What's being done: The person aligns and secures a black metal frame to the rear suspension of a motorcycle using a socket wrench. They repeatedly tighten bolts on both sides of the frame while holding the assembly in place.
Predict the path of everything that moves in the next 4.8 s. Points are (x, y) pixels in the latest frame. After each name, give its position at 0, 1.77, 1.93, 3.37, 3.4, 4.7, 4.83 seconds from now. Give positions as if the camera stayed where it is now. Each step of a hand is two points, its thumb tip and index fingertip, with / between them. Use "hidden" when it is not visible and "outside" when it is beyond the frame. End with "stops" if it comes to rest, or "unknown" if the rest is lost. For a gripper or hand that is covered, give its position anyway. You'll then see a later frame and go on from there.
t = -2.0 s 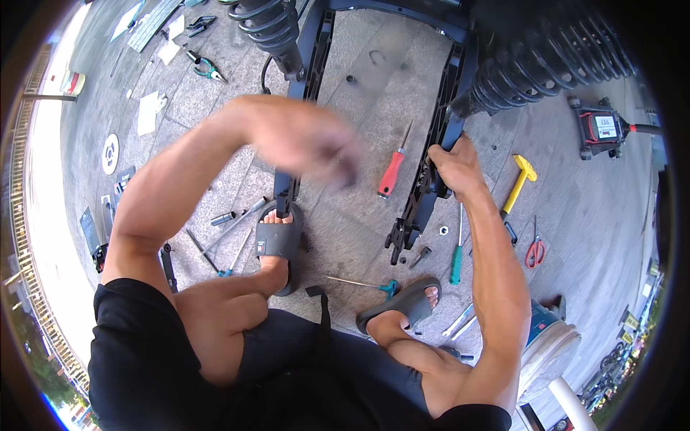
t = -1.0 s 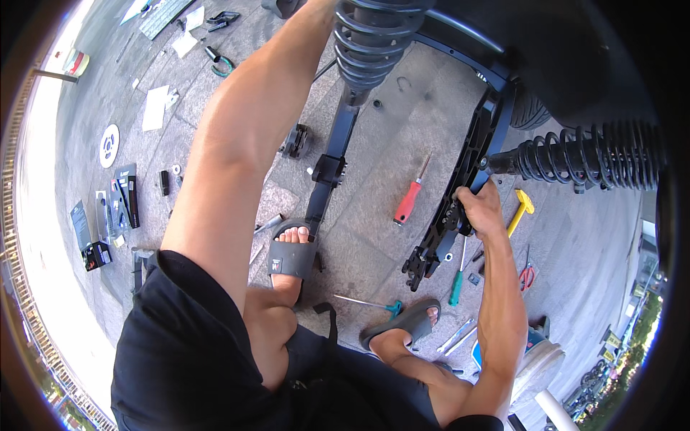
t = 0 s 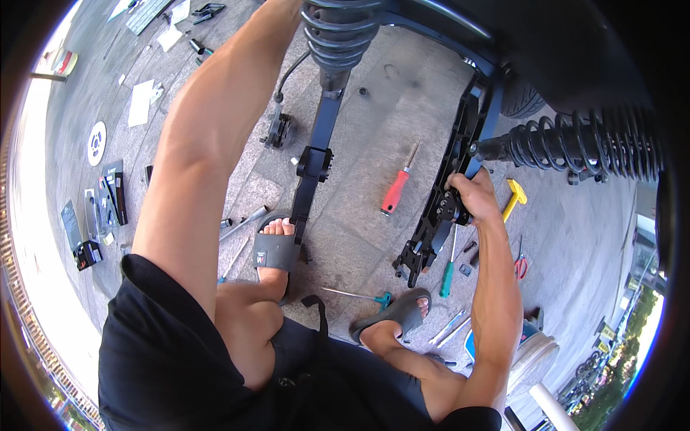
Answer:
black metal swingarm frame: (466, 145) (467, 143) (470, 132) (467, 146) stops
right hand: (452, 178)/(448, 180) (460, 178)/(458, 173) (466, 180)/(464, 175) (451, 182)/(447, 183) stops

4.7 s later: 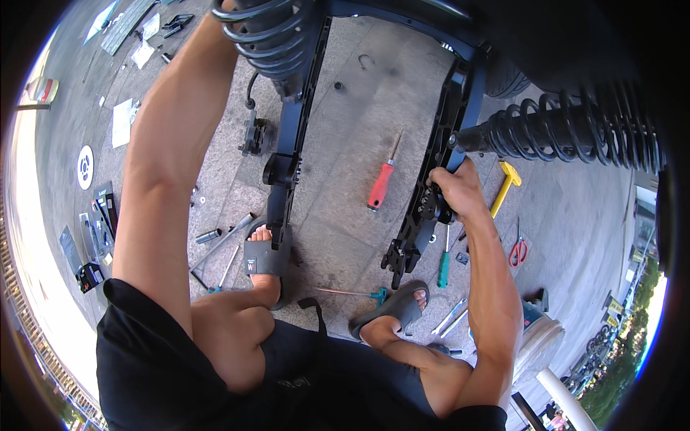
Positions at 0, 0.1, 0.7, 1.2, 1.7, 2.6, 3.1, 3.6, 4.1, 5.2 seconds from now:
black metal swingarm frame: (446, 135) (445, 134) (445, 133) (446, 132) (447, 132) (448, 130) (446, 132) (445, 131) (448, 132) (414, 121)
right hand: (434, 172)/(431, 173) (432, 173)/(429, 174) (430, 174)/(430, 174) (431, 171)/(429, 171) (433, 169)/(433, 167) (435, 171)/(433, 168) (433, 170)/(430, 172) (427, 169)/(426, 170) (431, 169)/(432, 167) (412, 154)/(416, 160)

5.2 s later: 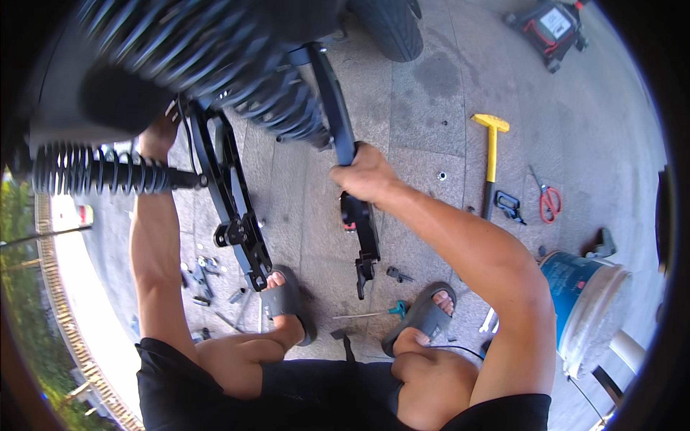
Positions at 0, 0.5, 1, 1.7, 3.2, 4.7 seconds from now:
black metal swingarm frame: (341, 135) (301, 148) (286, 166) (291, 165) (305, 154) (299, 153)
left hand: (154, 98)/(167, 89) (128, 105)/(144, 91) (133, 107)/(149, 92) (128, 110)/(146, 93) (134, 105)/(145, 95) (135, 105)/(148, 92)
right hand: (339, 169)/(349, 171) (312, 179)/(326, 168) (308, 193)/(317, 179) (308, 192)/(315, 170) (317, 188)/(320, 171) (321, 182)/(320, 164)

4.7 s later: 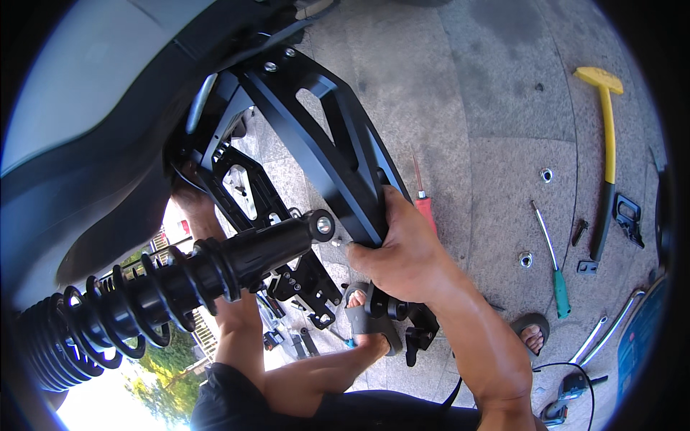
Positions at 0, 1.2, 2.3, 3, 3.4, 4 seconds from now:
black metal swingarm frame: (347, 172) (350, 174) (400, 139) (377, 162) (363, 178) (355, 178)
left hand: (166, 169)/(174, 150) (162, 162)/(169, 143) (246, 176)/(265, 169) (296, 223)/(291, 207) (288, 222)/(284, 197) (285, 230)/(279, 205)
right hand: (352, 247)/(358, 207) (354, 245)/(362, 203) (400, 187)/(419, 173) (400, 187)/(410, 161) (405, 185)/(415, 174) (395, 190)/(411, 183)

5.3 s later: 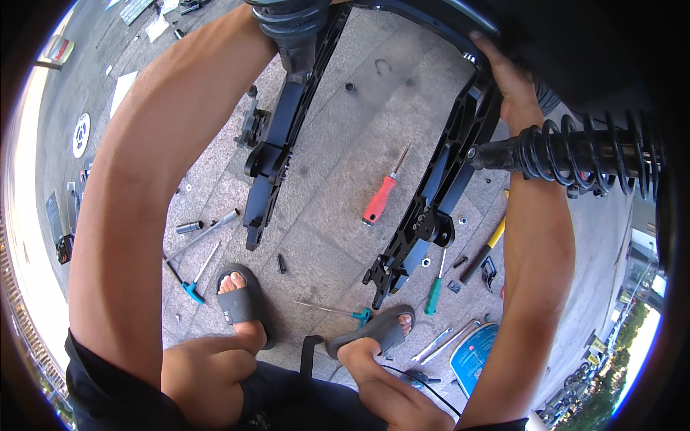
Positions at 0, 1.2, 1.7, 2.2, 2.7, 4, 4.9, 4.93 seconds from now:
right hand: (473, 39)/(507, 48) (476, 42)/(509, 42) (478, 44)/(516, 45) (498, 101)/(477, 105) (503, 126)/(453, 129) (402, 238)/(422, 223) (404, 236)/(429, 213) (404, 236)/(429, 214)

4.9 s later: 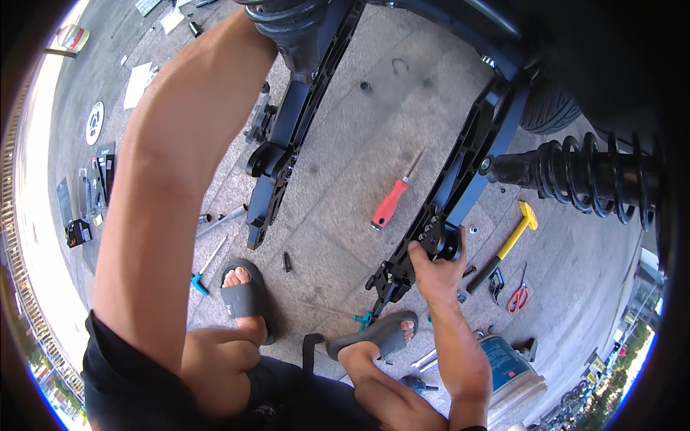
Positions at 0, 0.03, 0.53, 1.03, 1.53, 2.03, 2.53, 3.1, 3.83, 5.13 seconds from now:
left hand: outside outside outside outside outside outside (244, 23)/(274, 20) (301, 132)/(300, 75) (276, 167)/(287, 102) (255, 80)/(287, 86)
right hand: (411, 243)/(439, 221) (411, 243)/(439, 222) (416, 247)/(442, 224) (416, 244)/(452, 217) (414, 246)/(451, 218) (416, 244)/(471, 202) (413, 237)/(470, 204) (475, 201)/(492, 168) (471, 253)/(512, 183) (508, 227)/(500, 183)

